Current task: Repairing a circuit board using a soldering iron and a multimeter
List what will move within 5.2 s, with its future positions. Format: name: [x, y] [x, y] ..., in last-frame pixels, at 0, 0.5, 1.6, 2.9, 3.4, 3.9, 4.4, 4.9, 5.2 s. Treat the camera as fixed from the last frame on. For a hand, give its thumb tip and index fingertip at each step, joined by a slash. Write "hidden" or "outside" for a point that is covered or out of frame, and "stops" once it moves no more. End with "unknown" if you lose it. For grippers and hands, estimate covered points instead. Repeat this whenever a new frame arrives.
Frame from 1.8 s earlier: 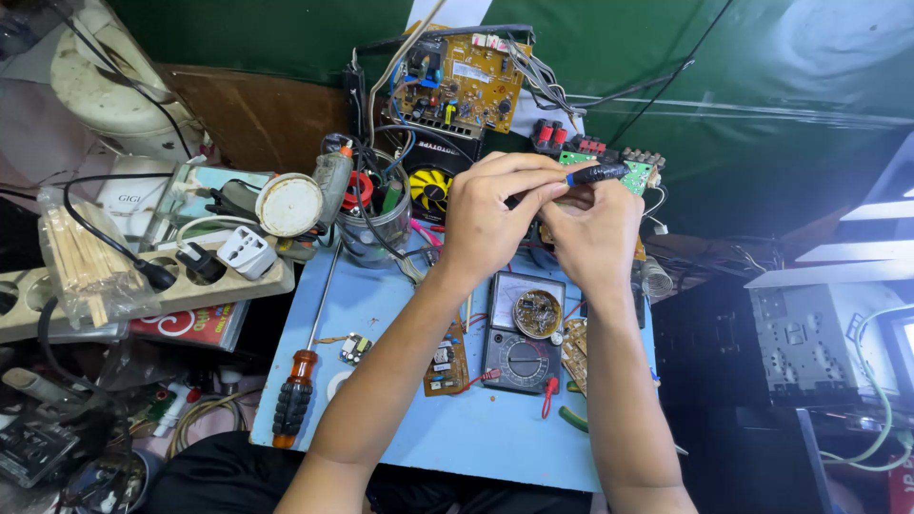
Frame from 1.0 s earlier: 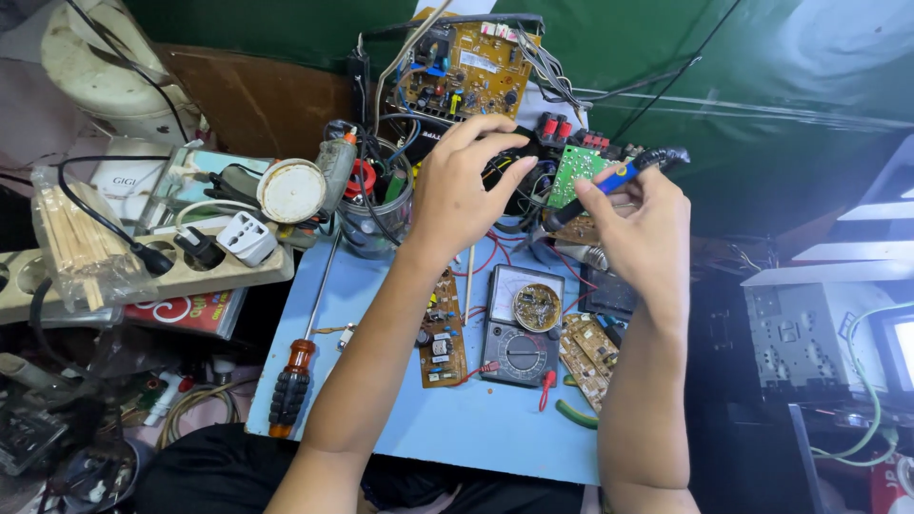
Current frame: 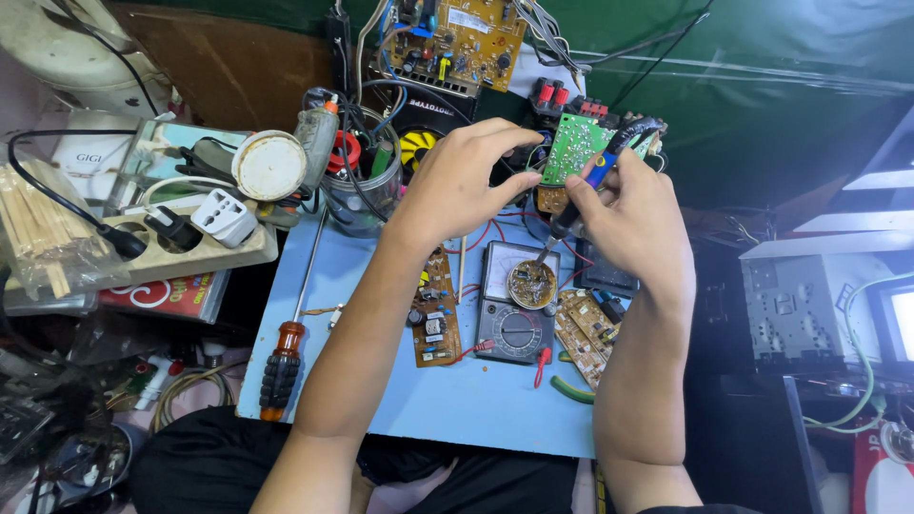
blue-handled soldering iron: [591, 180] [601, 176] [602, 173] [586, 167] [591, 169] [588, 167] [592, 162] [582, 153] [588, 154]
narrow green-and-brown circuit board with cream cable: [436, 310] [436, 310] [436, 310] [441, 317] [464, 272] [457, 259] [468, 258] [461, 261] [447, 258]
left hand: [533, 178]/[539, 139] [512, 179]/[513, 166] [443, 251]/[447, 230] [474, 261]/[487, 241] [462, 238]/[461, 209] [452, 202]/[442, 163] [468, 195]/[475, 168] [479, 216]/[478, 180] [453, 193]/[464, 156]
right hand: [575, 183]/[587, 186] [592, 174]/[602, 174] [587, 165]/[594, 160] [571, 164]/[576, 161] [573, 163]/[582, 171] [576, 162]/[581, 165] [571, 166]/[588, 151] [566, 160]/[587, 138] [569, 158]/[590, 144]

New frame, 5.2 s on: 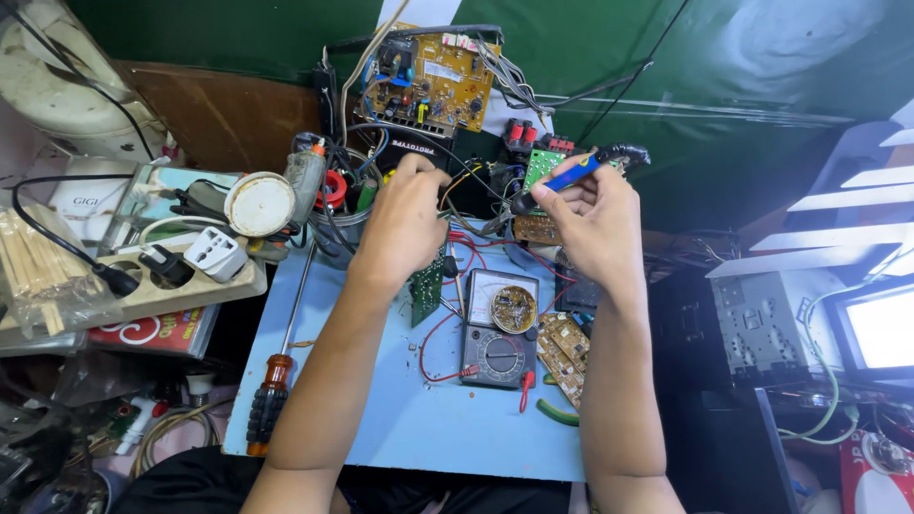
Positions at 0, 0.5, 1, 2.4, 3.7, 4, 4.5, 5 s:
blue-handled soldering iron: [554, 184] [557, 184] [557, 186] [559, 181] [588, 165] [578, 165] [560, 167] [566, 164]
narrow green-and-brown circuit board with cream cable: [427, 283] [426, 285] [424, 296] [443, 245] [466, 229] stops
left hand: [433, 223]/[443, 189] [443, 228]/[443, 233] [433, 244]/[429, 225] [448, 194]/[430, 180] [439, 200]/[425, 202] [445, 200]/[427, 194] [449, 208]/[437, 192] [464, 228]/[445, 191]
right hand: [537, 189]/[556, 175] [540, 183]/[558, 173] [540, 186]/[558, 176] [540, 184]/[557, 167] [562, 166]/[600, 141] [555, 167]/[589, 145] [541, 170]/[567, 150] [553, 164]/[578, 144]

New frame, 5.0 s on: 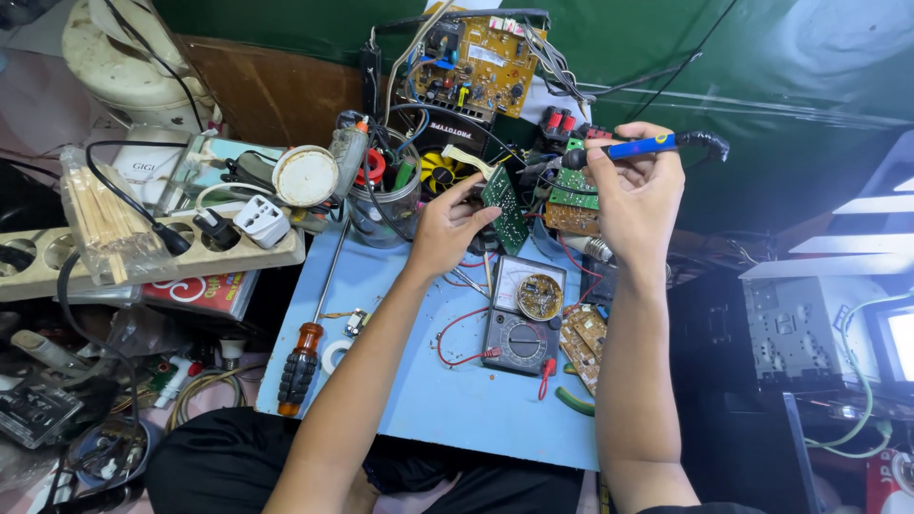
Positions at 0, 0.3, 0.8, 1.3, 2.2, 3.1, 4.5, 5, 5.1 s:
narrow green-and-brown circuit board with cream cable: [504, 210] [501, 204] [495, 198] [494, 199] [499, 202] [502, 201] [494, 201] [491, 203] [479, 201]
left hand: [498, 212]/[481, 176] [493, 204]/[479, 171] [477, 192]/[465, 163] [463, 183]/[457, 160] [475, 190]/[466, 164] [480, 197]/[468, 166] [486, 202]/[463, 172] [505, 207]/[481, 181] [501, 203]/[478, 178]
right hand: [593, 151]/[621, 132] [595, 149]/[624, 129] [599, 148]/[626, 130] [599, 151]/[624, 132] [604, 148]/[630, 138] [586, 151]/[608, 151] [590, 140]/[615, 143] stops

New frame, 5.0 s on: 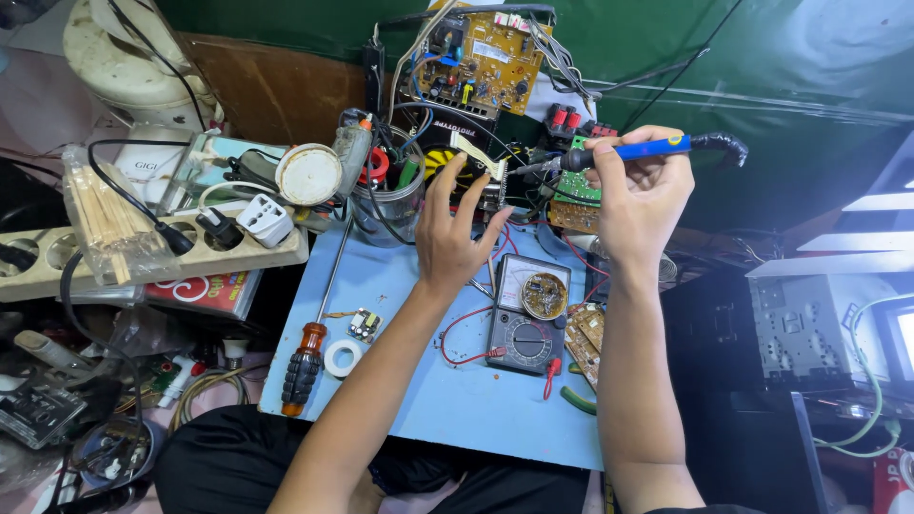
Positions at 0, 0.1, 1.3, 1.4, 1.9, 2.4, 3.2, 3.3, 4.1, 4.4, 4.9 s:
blue-handled soldering iron: [617, 151] [617, 152] [615, 154] [614, 154] [614, 155] [609, 156] [607, 157] [605, 156] [614, 156] [639, 151] [669, 144]
narrow green-and-brown circuit board with cream cable: [497, 200] [484, 198] [482, 206] [480, 211] [473, 218] [478, 218] [483, 220] [483, 221] [476, 215] [468, 205] [487, 210]
left hand: [511, 204]/[487, 178] [508, 200]/[483, 175] [468, 178]/[467, 173] [470, 179]/[466, 170] [468, 180]/[470, 174] [463, 178]/[470, 181] [498, 243]/[478, 179] [504, 254]/[477, 178] [484, 240]/[484, 196] [498, 237]/[462, 172] [515, 233]/[465, 150]
right hand: [602, 139]/[626, 137] [600, 142]/[623, 140] [600, 142]/[619, 142] [598, 143]/[621, 141] [597, 145]/[618, 143] [593, 149]/[612, 143] [591, 149]/[609, 143] [589, 150]/[608, 144] [597, 149]/[617, 144] [624, 140]/[646, 138] [655, 130]/[685, 130]

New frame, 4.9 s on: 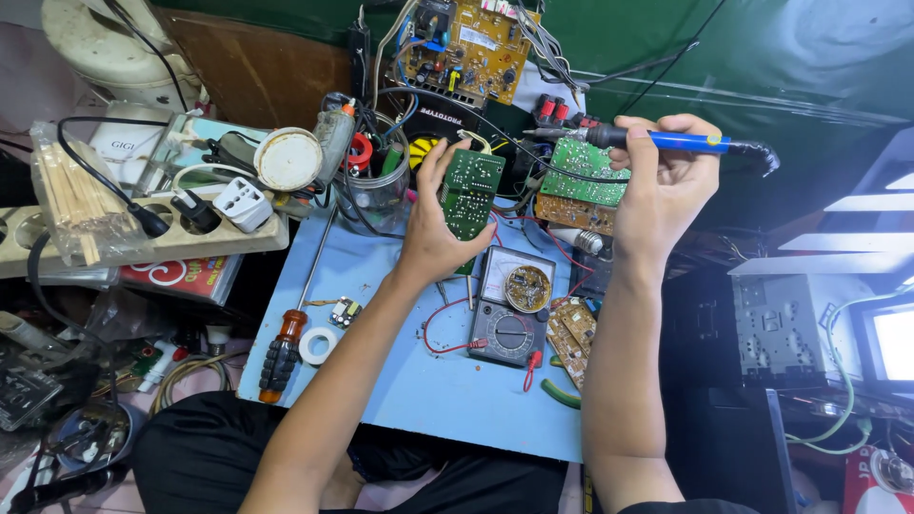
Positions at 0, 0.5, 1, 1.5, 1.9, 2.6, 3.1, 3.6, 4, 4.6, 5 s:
blue-handled soldering iron: [650, 138] [643, 139] [625, 141] [622, 142] [620, 141] [625, 141] [618, 140] [603, 150] [566, 157] [577, 155] [577, 154]
narrow green-and-brown circuit board with cream cable: [468, 201] [453, 217] [453, 224] [451, 221] [467, 229] [464, 230] [466, 220] [467, 220] [464, 217] [454, 214] [458, 211]
left hand: [496, 225]/[447, 139] [470, 223]/[428, 159] [435, 194]/[454, 172] [434, 194]/[440, 181] [453, 202]/[455, 195] [452, 202]/[451, 191] [447, 200]/[441, 187] [445, 202]/[443, 198] [442, 205]/[432, 180] [432, 197]/[430, 186] [436, 194]/[436, 190]
right hand: [636, 123]/[665, 124] [626, 123]/[658, 122] [607, 127]/[637, 126] [606, 127]/[636, 126] [606, 127]/[633, 125] [609, 127]/[637, 126] [602, 125]/[630, 126] [587, 134]/[609, 135] [551, 147]/[573, 146] [564, 144]/[585, 143] [563, 144]/[586, 141]

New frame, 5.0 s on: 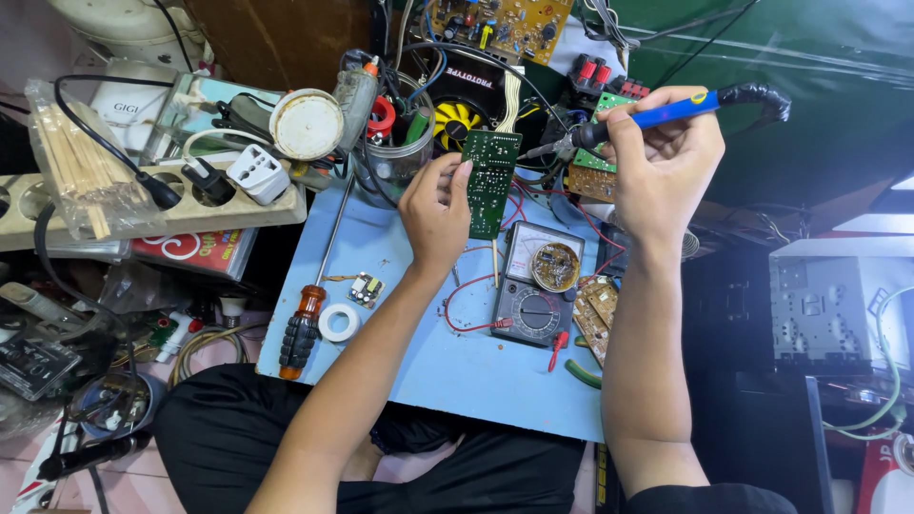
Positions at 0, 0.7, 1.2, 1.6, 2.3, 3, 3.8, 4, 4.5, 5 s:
blue-handled soldering iron: [633, 121] [603, 124] [582, 124] [586, 121] [590, 121] [577, 126] [561, 136] [559, 135] [550, 139] [542, 143]
left hand: [465, 165]/[464, 161] [463, 159]/[463, 152] [460, 163]/[462, 161] [486, 185]/[472, 151] [509, 203]/[472, 146] [514, 215]/[462, 148] [508, 209]/[465, 148] stops
right hand: [616, 110]/[645, 107] [588, 114]/[617, 109] [569, 118]/[592, 113] [571, 114]/[596, 112] [578, 113]/[601, 110] [563, 120]/[583, 117] [543, 131]/[562, 129] [544, 129]/[560, 127] [530, 138]/[546, 137] [519, 149]/[529, 144]

